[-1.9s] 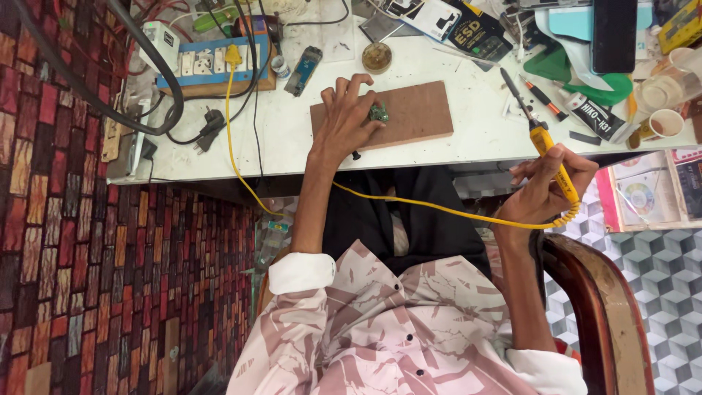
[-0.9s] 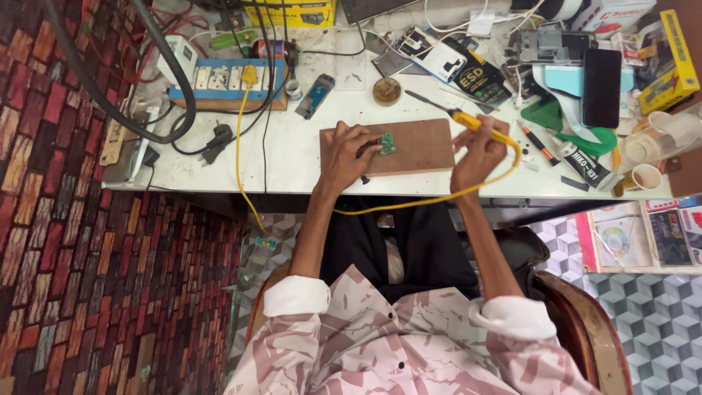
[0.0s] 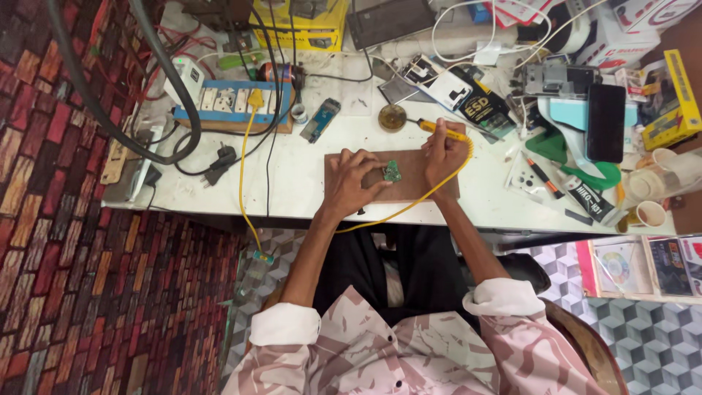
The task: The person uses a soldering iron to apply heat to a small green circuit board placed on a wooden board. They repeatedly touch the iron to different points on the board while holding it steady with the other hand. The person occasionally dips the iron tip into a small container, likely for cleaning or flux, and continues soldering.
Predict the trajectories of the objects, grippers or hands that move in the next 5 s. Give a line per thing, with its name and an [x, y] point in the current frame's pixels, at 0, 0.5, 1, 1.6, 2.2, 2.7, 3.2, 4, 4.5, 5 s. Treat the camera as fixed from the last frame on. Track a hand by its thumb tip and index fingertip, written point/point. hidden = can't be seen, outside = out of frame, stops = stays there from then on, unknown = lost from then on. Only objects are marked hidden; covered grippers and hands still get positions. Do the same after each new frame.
yellow soldering iron: [428, 126] [424, 128] [422, 138] [417, 137] [433, 134] [435, 144] [428, 134] [422, 131] [419, 135] [438, 135]
black smartphone with teal edge: [605, 123] [605, 123] [605, 123] [605, 123] [605, 123] [596, 138] [589, 133] [582, 130] [586, 139] [586, 139]
left hand: [389, 188]/[385, 168] [385, 180]/[382, 167] [383, 189]/[380, 177] [381, 187]/[377, 170] [624, 202]/[635, 187] [613, 184]/[613, 174] [610, 143]/[577, 119] [599, 144]/[575, 117] [670, 203]/[673, 162] [415, 225]/[404, 227]
right hand: [440, 124]/[435, 131] [434, 129]/[432, 135] [434, 139]/[429, 146] [428, 138]/[425, 139] [433, 144]/[432, 145] [432, 152]/[431, 152] [439, 160]/[436, 162] [443, 161]/[439, 163] [435, 145]/[432, 148] [451, 138]/[443, 140]

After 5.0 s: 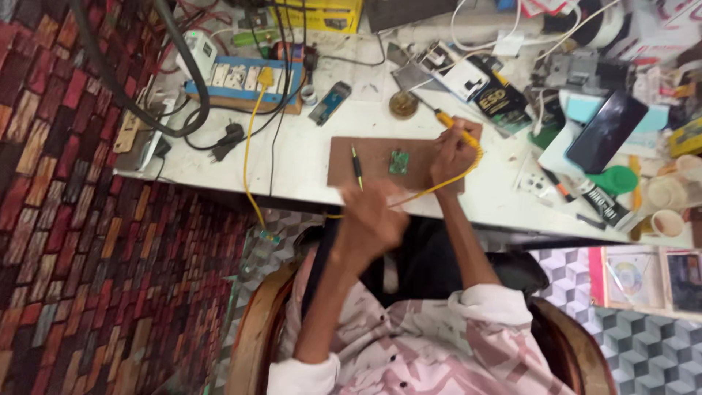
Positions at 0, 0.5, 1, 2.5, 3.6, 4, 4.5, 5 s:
yellow soldering iron: [445, 118] [442, 123] [438, 122] [431, 123] [425, 120] [424, 122] [422, 122] [417, 126]
black and green precision screwdriver: [358, 169] [355, 164] [352, 159] [354, 162] [327, 165] [309, 159] [266, 151] [266, 151]
left hand: [410, 206]/[399, 207] [367, 166]/[375, 149] [354, 166]/[346, 159] [386, 168]/[386, 158] [379, 167]/[381, 153] [381, 166]/[384, 153] [380, 164]/[385, 152] [383, 160]/[383, 151]
right hand: [458, 122]/[450, 124] [459, 125]/[452, 126] [456, 123]/[448, 126] [442, 123]/[438, 126] [434, 122]/[433, 122] [433, 123]/[431, 124] [429, 123]/[428, 126] [425, 126]/[424, 129]

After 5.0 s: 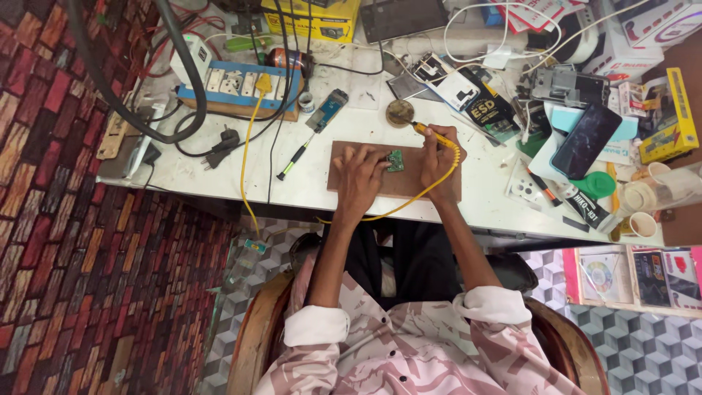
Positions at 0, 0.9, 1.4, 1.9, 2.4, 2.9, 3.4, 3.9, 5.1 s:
yellow soldering iron: [422, 129] [471, 174] [464, 163] [469, 168] [464, 166] [464, 165] [454, 161] stops
right hand: [431, 130]/[429, 133] [510, 172]/[486, 176] [502, 157]/[480, 162] [503, 163]/[486, 169] [496, 159]/[481, 166] [499, 160]/[480, 165] [492, 155]/[472, 161] [490, 158]/[470, 163] [486, 157]/[466, 164]

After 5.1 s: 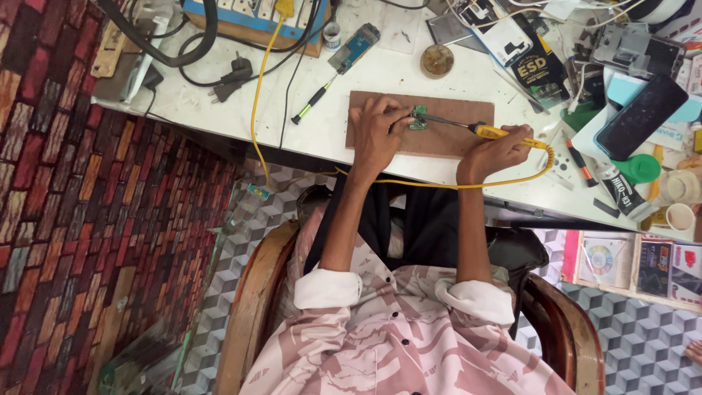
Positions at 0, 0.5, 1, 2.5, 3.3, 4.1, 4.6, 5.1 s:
yellow soldering iron: [488, 132] [469, 111] [453, 101] [441, 103] [495, 124] [501, 135] [506, 133] [510, 133]
left hand: [411, 121]/[413, 110] [411, 120]/[411, 111] [410, 121]/[411, 111] [408, 119]/[410, 111] [415, 120]/[420, 101] [417, 118]/[420, 101] [414, 121]/[416, 96] [412, 121]/[419, 114]
right hand: [530, 129]/[506, 134] [505, 89]/[488, 106] [472, 76]/[468, 91] [443, 93]/[453, 100] [534, 127]/[514, 130] [539, 138]/[519, 139] [539, 137]/[521, 138] [540, 139]/[525, 139]

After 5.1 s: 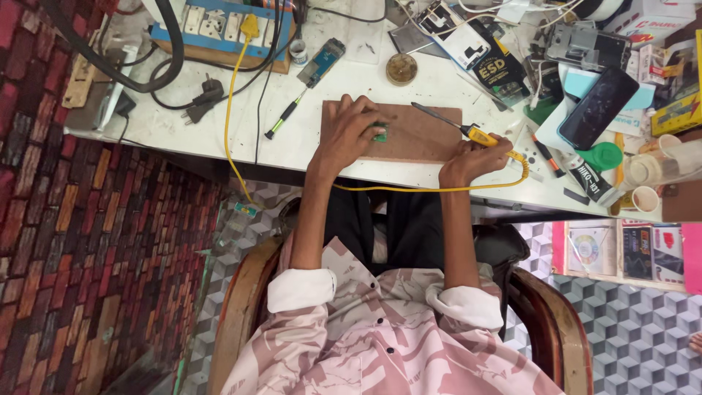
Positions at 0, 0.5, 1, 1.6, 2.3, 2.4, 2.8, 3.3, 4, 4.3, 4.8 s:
yellow soldering iron: [478, 135] [480, 135] [480, 137] [450, 126] stops
left hand: [381, 129]/[387, 122] [350, 143]/[374, 117] [373, 135]/[373, 109] [372, 133]/[372, 124] [371, 132]/[373, 121] [371, 133]/[372, 121] [371, 134]/[371, 122] stops
right hand: [507, 139]/[493, 140] [508, 139]/[492, 140] [507, 139]/[493, 140] [490, 118]/[467, 127] stops

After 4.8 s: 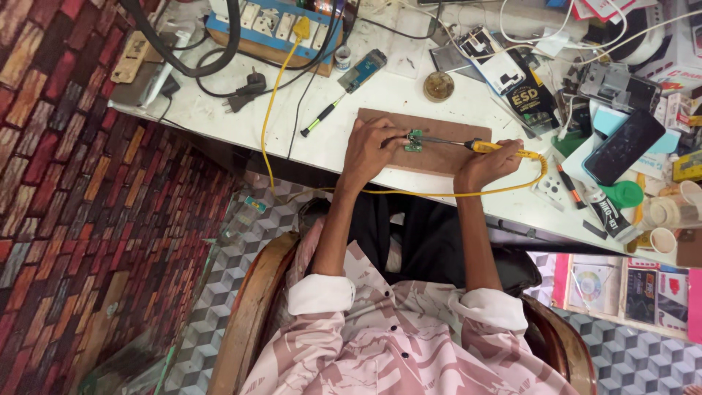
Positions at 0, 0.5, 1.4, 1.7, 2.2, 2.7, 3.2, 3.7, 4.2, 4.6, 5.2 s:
yellow soldering iron: [483, 147] [481, 146] [480, 149] [477, 144] [466, 134] [500, 120] [464, 113] [459, 116] [456, 116] [459, 116] [498, 139]
right hand: [523, 143]/[502, 147] [521, 142]/[498, 148] [517, 143]/[495, 150] [513, 131]/[493, 144] [491, 117]/[480, 133] [520, 126]/[507, 124] [468, 119]/[467, 113] [456, 123]/[460, 115] [449, 125]/[457, 112] [452, 122]/[460, 113] [521, 141]/[507, 140]

